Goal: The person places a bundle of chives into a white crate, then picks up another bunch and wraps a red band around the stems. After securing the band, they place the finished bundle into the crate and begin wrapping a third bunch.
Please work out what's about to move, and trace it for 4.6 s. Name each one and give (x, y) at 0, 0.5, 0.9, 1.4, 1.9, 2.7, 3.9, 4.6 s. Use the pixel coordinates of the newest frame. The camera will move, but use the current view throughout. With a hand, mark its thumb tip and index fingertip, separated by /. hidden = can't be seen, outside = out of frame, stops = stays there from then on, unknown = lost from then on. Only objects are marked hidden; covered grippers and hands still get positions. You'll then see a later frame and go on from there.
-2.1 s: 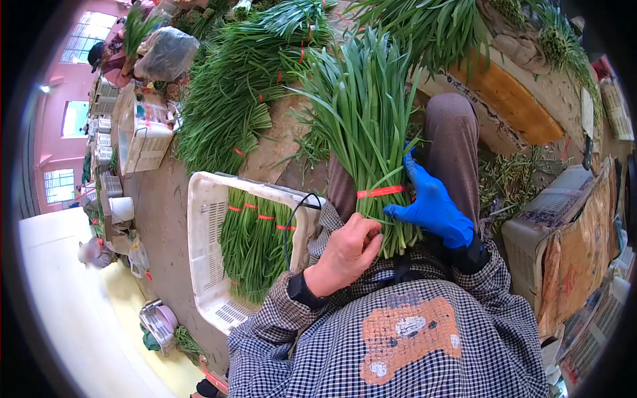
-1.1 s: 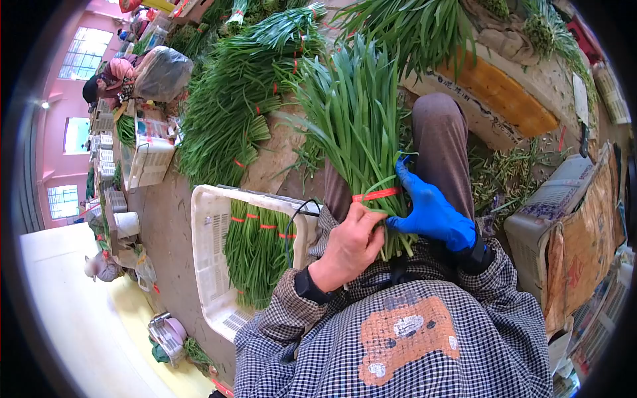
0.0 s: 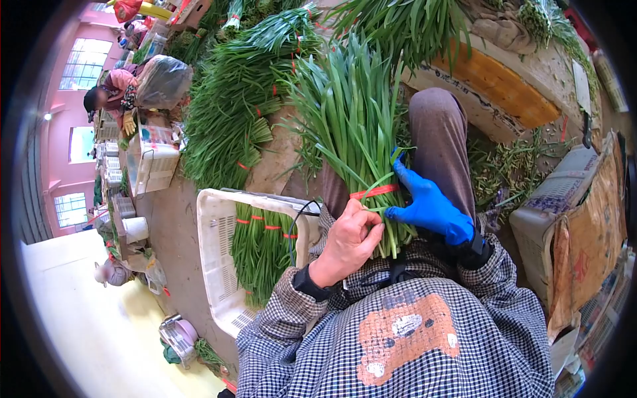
chive bundle with red band: (361, 145) (358, 145) (342, 146) (341, 150) stops
left hand: (381, 229)/(376, 222) (289, 190)/(274, 168) (355, 233)/(320, 174) (352, 237)/(317, 186) (351, 238)/(337, 199) (355, 253)/(359, 243) (376, 245)/(371, 242) (261, 161)/(267, 165)
right hand: (389, 212)/(396, 155) (393, 198)/(395, 158) (385, 192)/(376, 151) (365, 229)/(379, 159) (365, 221)/(370, 161) (364, 219)/(370, 160) (370, 217)/(368, 162) (371, 213)/(373, 159)

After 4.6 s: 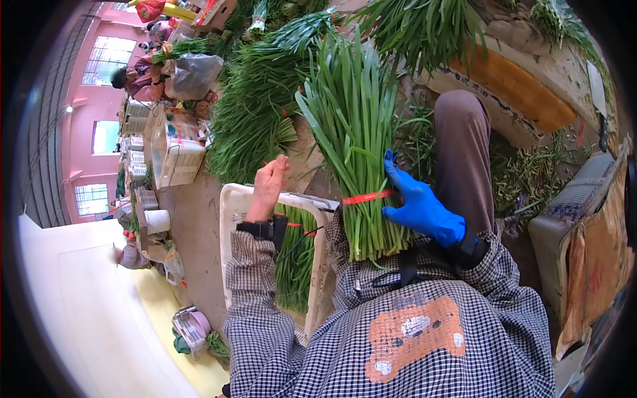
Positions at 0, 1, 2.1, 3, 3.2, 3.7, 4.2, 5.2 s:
left hand: (283, 156)/(290, 161) (381, 233)/(351, 176) (356, 244)/(355, 237) (365, 250)/(357, 240) (361, 249)/(356, 241) (365, 254)/(359, 247) (363, 262)/(355, 257) (329, 145)/(324, 132)
right hand: (386, 209)/(390, 157) (384, 211)/(392, 157) (373, 217)/(379, 160) (376, 217)/(378, 164) (380, 214)/(379, 165) (384, 206)/(378, 165) (389, 207)/(379, 167) (393, 187)/(393, 154)

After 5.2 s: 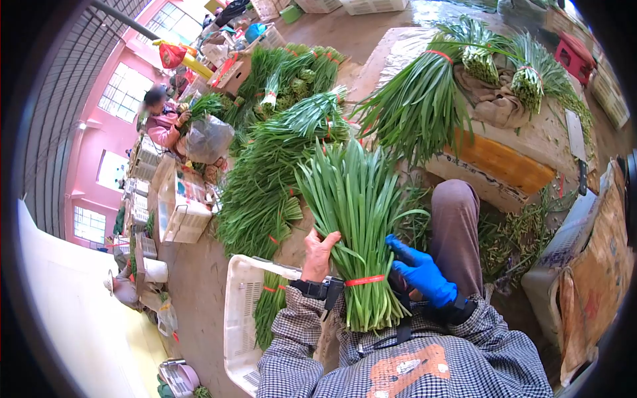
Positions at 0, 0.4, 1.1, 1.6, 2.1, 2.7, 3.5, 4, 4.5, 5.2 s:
chive bundle with red band: (358, 234) (357, 230) (368, 230) (355, 226) (345, 234) (349, 229) stops
left hand: (338, 233)/(333, 222) (338, 236)/(335, 234) (327, 252)/(317, 242) (335, 259)/(345, 252) (336, 253)/(342, 244) (319, 278)/(315, 269) (342, 234)/(338, 220) (346, 218)/(337, 207) (336, 209)/(336, 211) (300, 198)/(299, 192)
right hand: (391, 269)/(392, 241) (380, 261)/(385, 228) (381, 250)/(383, 235) (370, 252)/(370, 231) (359, 258)/(358, 235) (363, 246)/(365, 230) (365, 249)/(369, 219) stops

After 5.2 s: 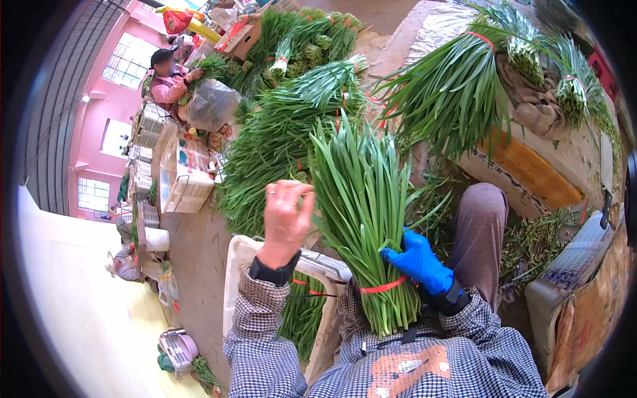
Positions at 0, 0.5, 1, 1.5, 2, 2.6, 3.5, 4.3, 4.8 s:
chive bundle with red band: (368, 229) (370, 229) (370, 229) (374, 229) (405, 227) (378, 239) stops
left hand: (310, 196)/(310, 189) (335, 208)/(340, 196) (312, 189)/(311, 188) (347, 256)/(349, 254) (391, 247)/(382, 223) (361, 250)/(360, 236) (343, 272)/(333, 248) (359, 257)/(357, 248) (363, 235)/(353, 220)
right hand: (383, 252)/(388, 224) (386, 251)/(390, 222) (386, 251)/(390, 222) (401, 248)/(414, 213) (405, 260)/(408, 239) (396, 273)/(397, 245) (400, 261)/(400, 242) (398, 261)/(399, 238) (397, 260)/(397, 238)

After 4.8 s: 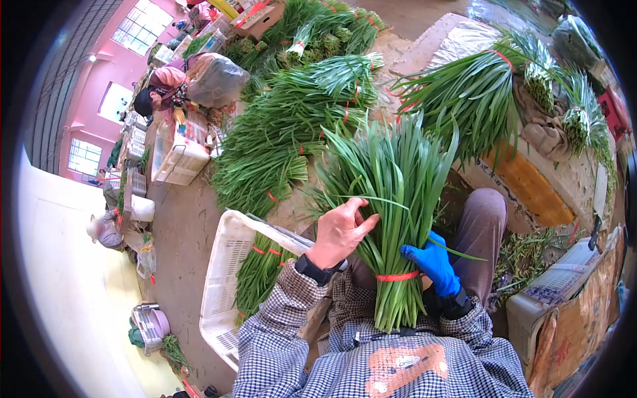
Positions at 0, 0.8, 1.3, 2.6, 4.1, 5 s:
left hand: (372, 219)/(363, 204) (370, 221)/(365, 198) (371, 221)/(370, 201) (389, 217)/(382, 194) (365, 232)/(367, 221) (373, 138)/(354, 136)

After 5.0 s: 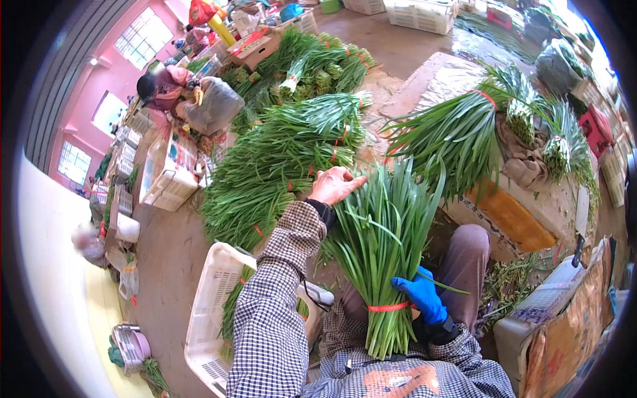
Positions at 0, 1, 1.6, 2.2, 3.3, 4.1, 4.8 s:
chive bundle with red band: (383, 259) (385, 255) (386, 255) (380, 258) (409, 256) (389, 260) (380, 263)
left hand: (363, 180)/(345, 178) (343, 157)/(348, 157) (290, 194)/(292, 188) (320, 273)/(315, 268) (362, 292)/(363, 273) (367, 255)/(371, 246) (351, 256)/(363, 250)
right hand: (394, 280)/(395, 263) (393, 280)/(394, 262) (395, 279)/(397, 261) (396, 279)/(399, 263) (417, 291)/(419, 272) (407, 289)/(405, 273) (406, 283)/(400, 275)

